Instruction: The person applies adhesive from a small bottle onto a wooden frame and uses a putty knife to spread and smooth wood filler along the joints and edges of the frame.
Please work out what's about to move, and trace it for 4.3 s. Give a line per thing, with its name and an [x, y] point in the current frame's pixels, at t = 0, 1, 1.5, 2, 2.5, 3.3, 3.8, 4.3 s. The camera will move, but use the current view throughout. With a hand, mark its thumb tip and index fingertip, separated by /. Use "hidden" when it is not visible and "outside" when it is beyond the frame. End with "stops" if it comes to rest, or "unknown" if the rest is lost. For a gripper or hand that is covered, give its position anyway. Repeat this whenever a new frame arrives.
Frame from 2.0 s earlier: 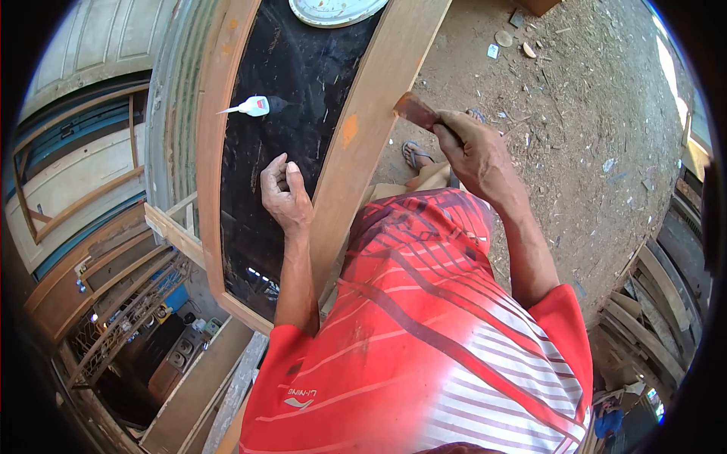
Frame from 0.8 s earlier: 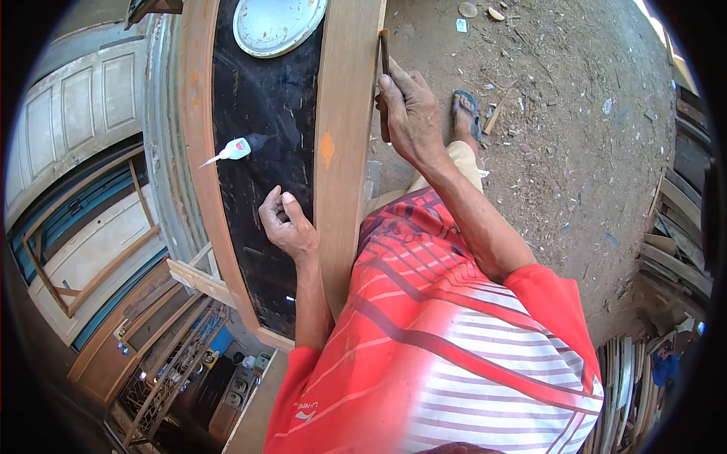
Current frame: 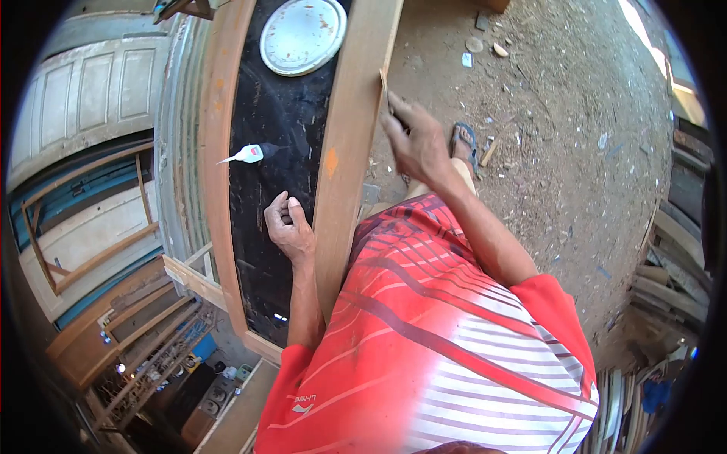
metal putty knife with wooden handle: [386, 104] outside outside outside hidden hidden outside hidden
left hand: [292, 200]/[285, 193] [357, 102]/[290, 95] [359, 69]/[292, 75] [301, 29]/[248, 42] outside outside outside outside
right hand: [396, 118]/[397, 93] [439, 7]/outside outside outside unknown

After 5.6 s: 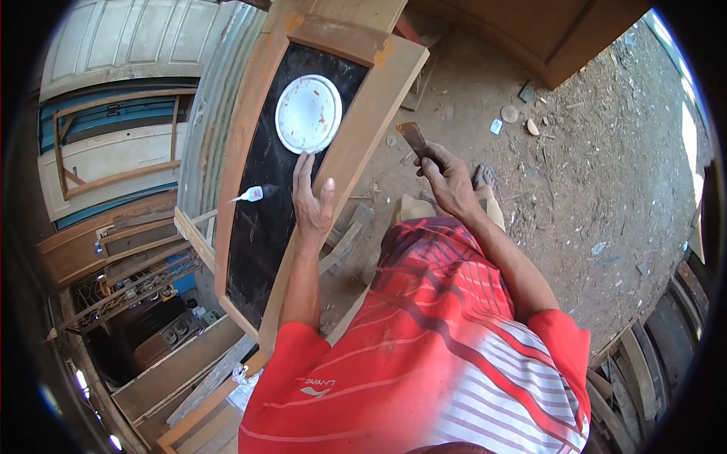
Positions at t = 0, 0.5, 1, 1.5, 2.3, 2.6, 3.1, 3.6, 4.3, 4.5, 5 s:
metal putty knife with wooden handle: [423, 150] [377, 201] [348, 205] [355, 202] [386, 172] [374, 172] [348, 176] [355, 177] [383, 181] [387, 177] [371, 174]
left hand: [331, 180]/[310, 156] [318, 187]/[307, 158] [324, 190]/[316, 164] [325, 190]/[316, 164] [320, 189]/[314, 164] [318, 189]/[313, 164] [317, 187]/[313, 165] [336, 196]/[331, 171] [334, 192]/[321, 166] stops
right hand: [426, 163]/[417, 150] [379, 209]/[377, 190] [350, 220]/[351, 201] [360, 220]/[358, 200] [385, 181]/[382, 173] [380, 187]/[379, 165] [369, 198]/[351, 172] [360, 192]/[361, 172] [379, 191]/[379, 181] [383, 185]/[385, 171] [366, 184]/[372, 166]

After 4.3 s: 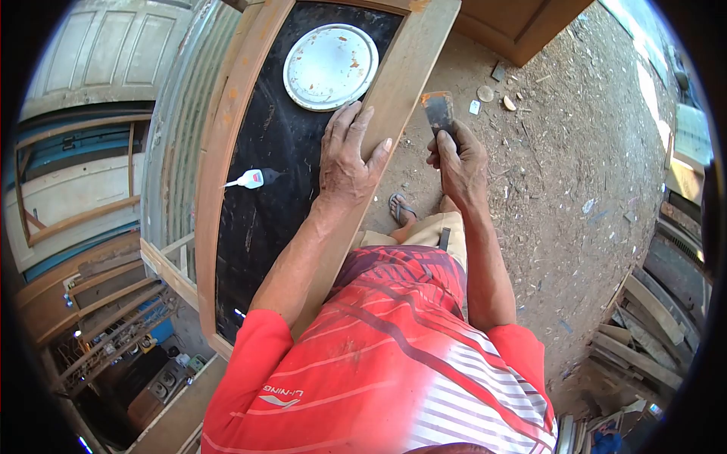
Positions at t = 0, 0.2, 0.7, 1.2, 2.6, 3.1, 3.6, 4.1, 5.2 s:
metal putty knife with wooden handle: [442, 125] [439, 125] [413, 127] [408, 126] [419, 123] [426, 119] [428, 151] [412, 133] [401, 169]
left hand: [385, 143]/[369, 109] [386, 142]/[369, 109] [387, 143]/[370, 105] [388, 142]/[371, 104] [387, 142]/[372, 107] [386, 138]/[374, 104] [386, 138]/[373, 105] [383, 138]/[370, 105] [360, 127]/[358, 112]
right hand: [441, 135]/[433, 128] [438, 132]/[433, 120] [410, 139]/[412, 119] [405, 145]/[417, 118] [423, 143]/[426, 114] [430, 139]/[428, 112] [429, 155]/[430, 136] [412, 133]/[413, 133] [403, 166]/[404, 180]

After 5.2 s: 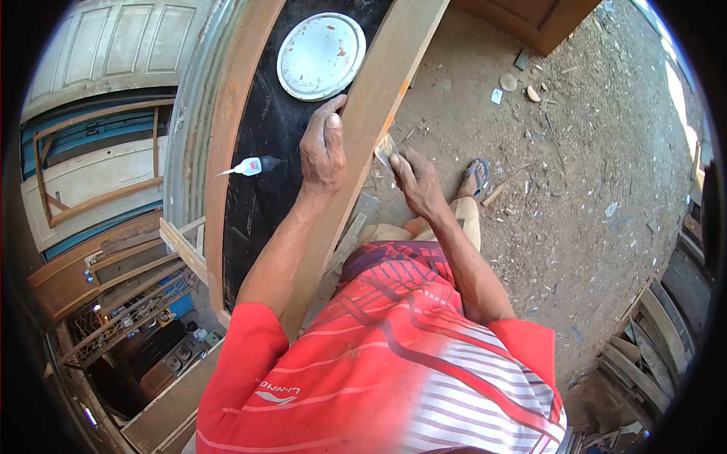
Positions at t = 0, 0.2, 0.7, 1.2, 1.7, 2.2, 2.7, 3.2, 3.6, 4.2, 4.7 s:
metal putty knife with wooden handle: [393, 159] [402, 146] [420, 94] [434, 91] [427, 193] [353, 254] [359, 191] [428, 216] [382, 186] [372, 200] [359, 226]
left hand: [336, 118]/[340, 101] [339, 117]/[341, 100] [349, 117]/[338, 98] [345, 124]/[337, 108] [336, 295]/[344, 277] [288, 325]/[297, 305] stops
right hand: [393, 156]/[397, 171] [403, 150]/[413, 149] [414, 97]/[433, 89] [434, 99]/[439, 99] [430, 204]/[431, 194] [351, 259]/[353, 256] [373, 204]/[344, 180] [433, 226]/[421, 214] [386, 194]/[381, 178] [379, 209]/[370, 192] [364, 235]/[364, 223]

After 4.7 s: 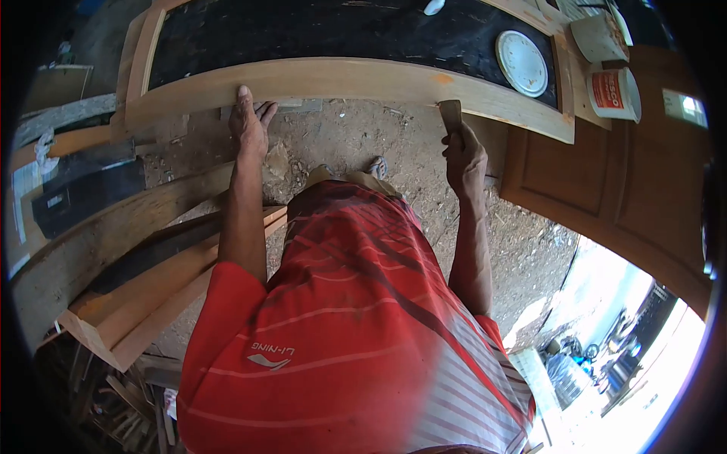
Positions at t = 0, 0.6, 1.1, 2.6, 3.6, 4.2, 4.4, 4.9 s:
metal putty knife with wooden handle: [453, 125] [312, 140] [283, 135] [282, 98] [310, 119] [358, 132] [374, 154] [539, 145]
left hand: [243, 87]/[251, 88] [245, 86]/[259, 89] [247, 86]/[270, 86] [244, 91]/[261, 82] [287, 149]/[295, 153] [267, 164]/[277, 167] [260, 144]/[274, 145] [237, 98]/[245, 103]
right hand: [455, 133]/[450, 126] [314, 141]/[305, 139] [293, 128]/[281, 128] [273, 89]/[264, 90] [317, 126]/[325, 120] [350, 140]/[361, 134] [371, 163]/[373, 150] [540, 158]/[535, 147]

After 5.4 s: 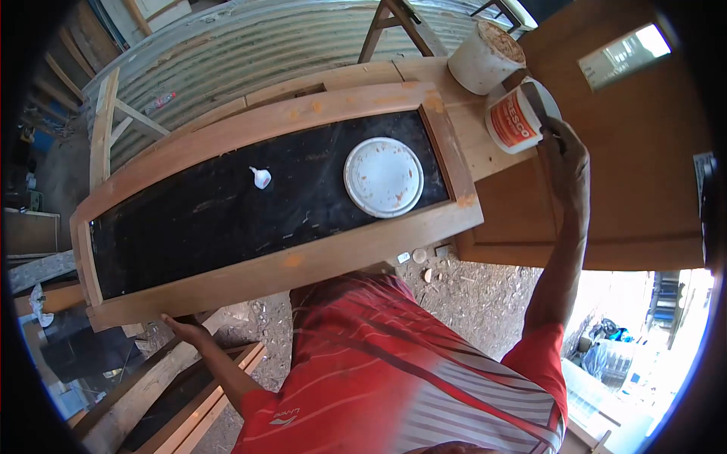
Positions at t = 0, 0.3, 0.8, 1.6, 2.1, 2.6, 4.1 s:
metal putty knife with wooden handle: [541, 116] [533, 60] hidden hidden hidden [508, 35] [206, 313]
left hand: [161, 316]/[164, 303] [176, 334]/[184, 310] [324, 330]/[335, 329] [360, 306]/[365, 311] [354, 310]/[356, 311] [348, 296]/[351, 301] [386, 367]/[390, 358]
right hand: [549, 131]/[546, 118] [534, 58]/[531, 51] [484, 51]/[479, 51] [471, 49]/[472, 51] [493, 41]/[497, 44] [512, 35]/[514, 43] [211, 317]/[203, 310]

